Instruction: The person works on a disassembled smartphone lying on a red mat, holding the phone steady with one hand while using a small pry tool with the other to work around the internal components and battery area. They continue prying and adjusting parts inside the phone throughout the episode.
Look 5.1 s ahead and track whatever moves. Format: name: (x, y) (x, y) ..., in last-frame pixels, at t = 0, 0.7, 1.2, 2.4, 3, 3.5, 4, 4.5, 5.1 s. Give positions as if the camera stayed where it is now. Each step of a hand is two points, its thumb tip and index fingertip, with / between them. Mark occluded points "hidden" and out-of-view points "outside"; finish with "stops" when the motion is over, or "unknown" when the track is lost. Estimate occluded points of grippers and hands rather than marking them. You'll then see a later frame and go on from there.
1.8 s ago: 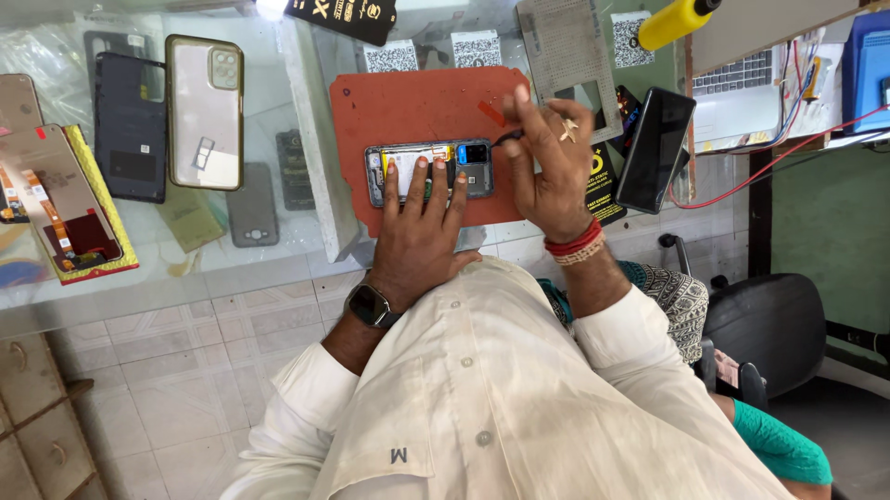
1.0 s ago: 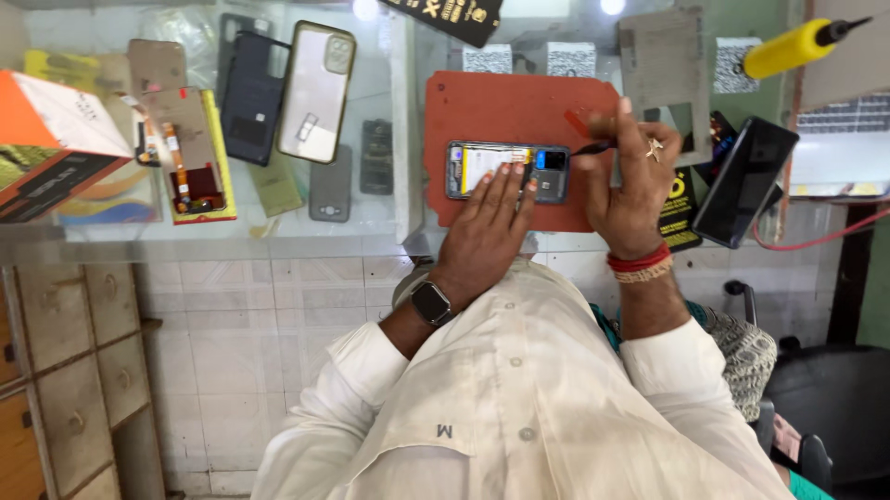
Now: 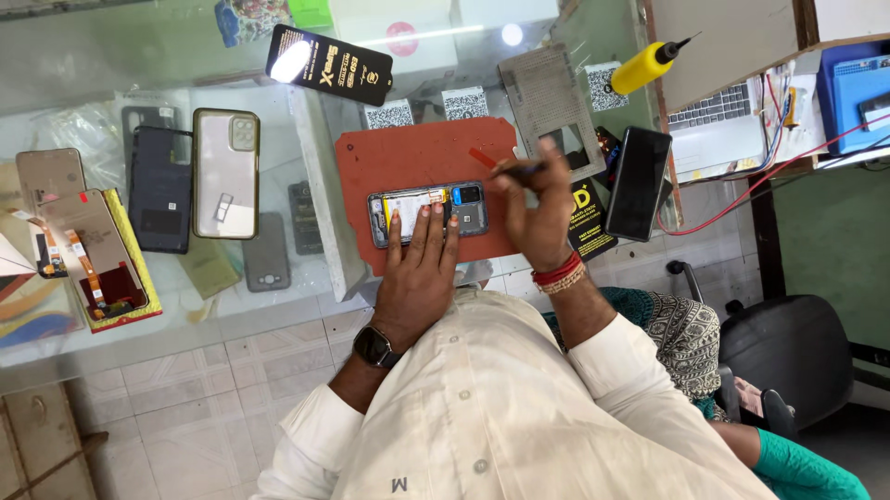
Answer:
small black and purple screwdriver: (523, 169) (539, 132) (541, 134) (423, 182) (425, 181) (401, 191) hidden hidden hidden
left hand: (450, 261)/(451, 219) (448, 262)/(450, 219) (449, 262)/(450, 219) (475, 251)/(475, 227) (475, 250)/(475, 227) (475, 251)/(473, 230) (471, 251)/(469, 230) (461, 276)/(452, 238) (458, 272)/(449, 229)
right hand: (506, 174)/(541, 137) (517, 138)/(565, 101) (520, 141)/(570, 105) (417, 194)/(423, 154) (418, 193)/(423, 150) (398, 196)/(373, 162) (388, 208)/(365, 174) (363, 225)/(334, 197) (357, 222)/(319, 198)

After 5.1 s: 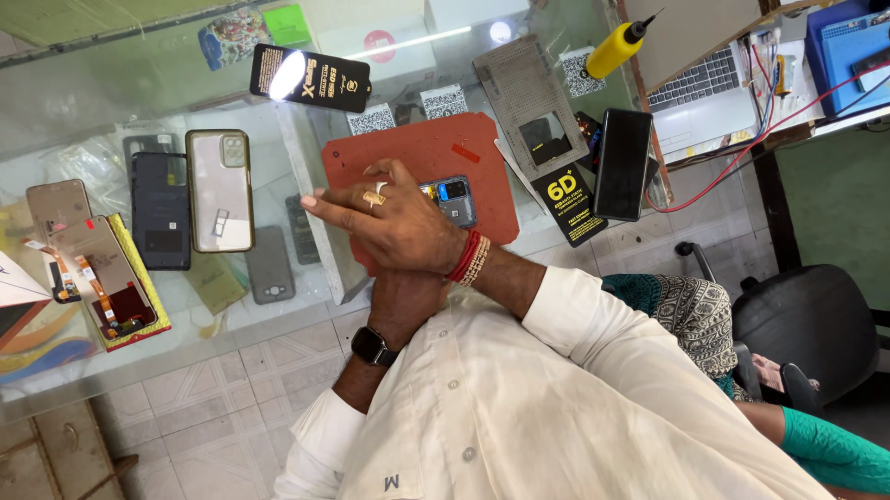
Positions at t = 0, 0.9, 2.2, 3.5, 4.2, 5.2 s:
small black and purple screwdriver: hidden (512, 110) (502, 135) (493, 191) (489, 191) (456, 202)
right hand: (350, 226)/(310, 206) (491, 116)/(542, 71) (485, 139)/(530, 94) (478, 196)/(512, 153) (475, 196)/(507, 155) (454, 204)/(449, 169)

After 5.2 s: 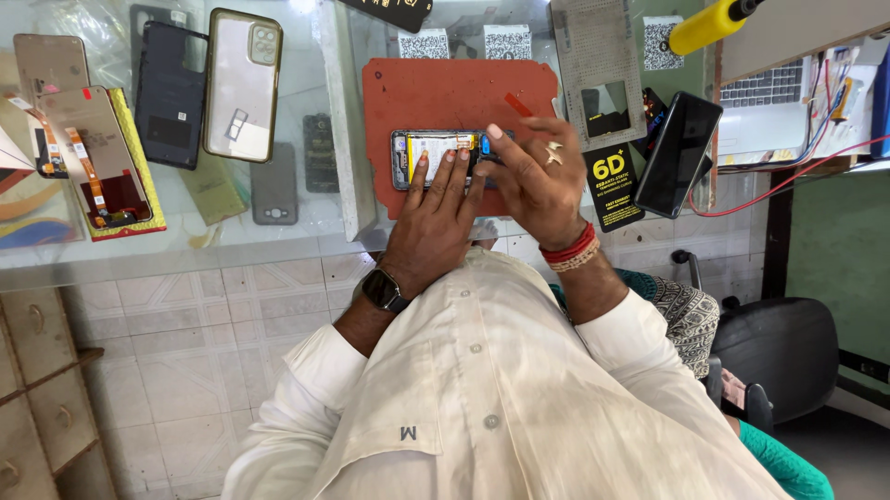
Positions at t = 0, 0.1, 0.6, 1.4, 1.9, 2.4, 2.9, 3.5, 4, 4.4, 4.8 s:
small black and purple screwdriver: (494, 158) (495, 156) (505, 153) hidden hidden (570, 83) (565, 83) (576, 94) (565, 174) (558, 177) (561, 161)
left hand: (488, 230)/(476, 169) (490, 233)/(480, 169) (490, 235)/(479, 164) (471, 219)/(471, 167) (495, 236)/(476, 169) (497, 235)/(478, 168) (483, 229)/(479, 169) (491, 231)/(479, 168) (465, 217)/(485, 175) stops
right hand: (489, 161)/(496, 120) (487, 158)/(498, 116) (486, 151)/(498, 110) (474, 158)/(484, 122) (479, 161)/(485, 119) (549, 90)/(609, 47) (544, 86)/(602, 46) (556, 96)/(618, 58) (547, 177)/(609, 148) (540, 179)/(600, 150) (543, 163)/(605, 132)

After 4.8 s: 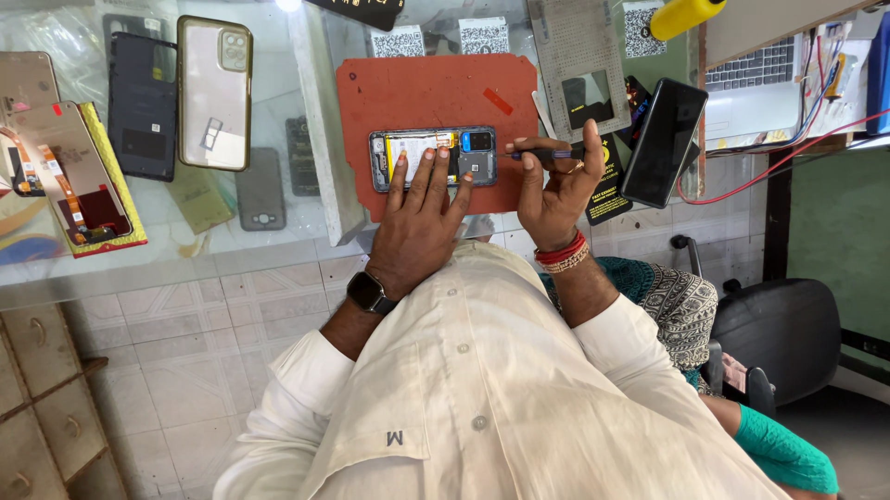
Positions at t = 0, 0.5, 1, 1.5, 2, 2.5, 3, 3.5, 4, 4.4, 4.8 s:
small black and purple screwdriver: (547, 154) (544, 139) (535, 122) (534, 120) (507, 120) (510, 111) (516, 111) (512, 114) (513, 109) (558, 86) (548, 82)
left hand: (459, 217)/(466, 174) (456, 217)/(461, 173) (451, 215)/(463, 176) (453, 211)/(464, 175) (455, 216)/(463, 173) (463, 210)/(465, 163) (475, 232)/(470, 164) (479, 236)/(476, 166) (477, 234)/(474, 167) (471, 223)/(472, 167) (467, 219)/(471, 168)
right hand: (529, 157)/(588, 123) (529, 143)/(587, 109) (518, 125)/(577, 85) (516, 126)/(571, 84) (506, 123)/(521, 80) (504, 118)/(511, 73) (510, 109)/(517, 65) (496, 118)/(514, 69) (495, 120)/(513, 70) (538, 93)/(600, 46) (530, 88)/(588, 42)

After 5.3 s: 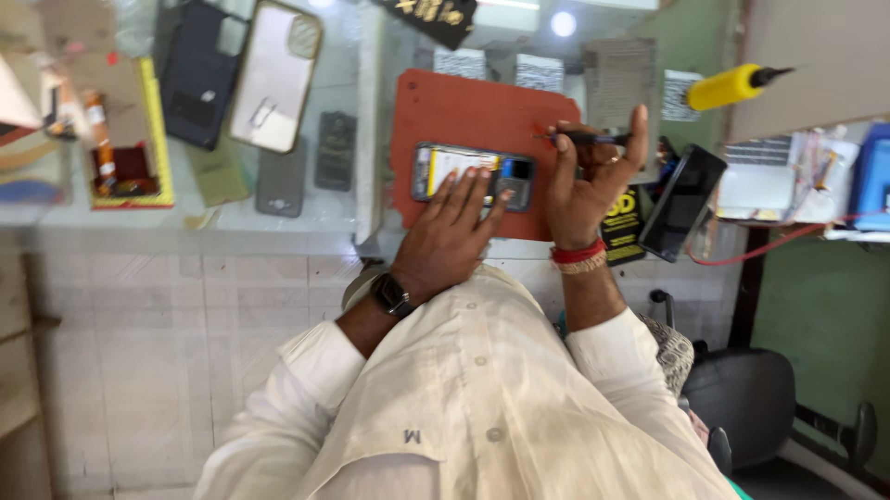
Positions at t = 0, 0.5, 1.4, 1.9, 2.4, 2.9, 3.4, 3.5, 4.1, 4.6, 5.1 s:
small black and purple screwdriver: (590, 137) (480, 155) (476, 152) (475, 152) (474, 153) (470, 159) (458, 165) (456, 166) (440, 174) hidden hidden
left hand: (485, 235)/(502, 191) (494, 235)/(500, 209) (491, 233)/(500, 213) (491, 233)/(501, 211) (490, 233)/(498, 212) (490, 234)/(498, 213) (494, 228)/(500, 207) (493, 229)/(499, 209) (489, 230)/(494, 212) (480, 239)/(487, 214) (470, 240)/(483, 203)
right hand: (563, 138)/(640, 113) (459, 166)/(496, 115) (456, 163)/(492, 109) (455, 162)/(492, 110) (454, 163)/(489, 113) (451, 167)/(484, 119) (430, 184)/(426, 158) (423, 183)/(427, 148) (434, 175)/(427, 140) (414, 187)/(406, 158) (447, 163)/(454, 127)

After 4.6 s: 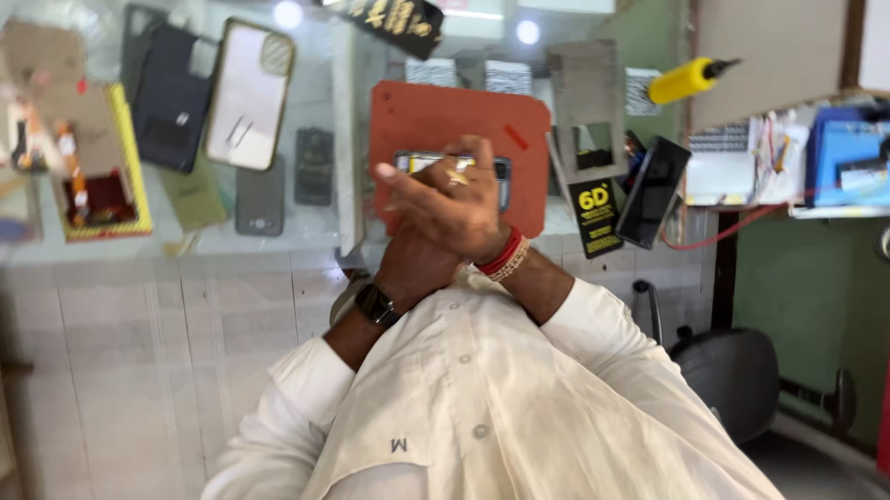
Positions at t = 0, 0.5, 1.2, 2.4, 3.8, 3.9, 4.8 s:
small black and purple screwdriver: hidden hidden (523, 104) (548, 197) (541, 199) (541, 199) (544, 207)
left hand: (465, 243)/(469, 217) (454, 244)/(464, 207) (468, 244)/(473, 194) (473, 269)/(458, 195) (475, 266)/(488, 210) stops
right hand: (396, 195)/(385, 166) (426, 170)/(430, 134) (503, 110)/(556, 70) (524, 201)/(589, 175) (522, 205)/(579, 176) (523, 205)/(580, 176) (520, 211)/(575, 186)

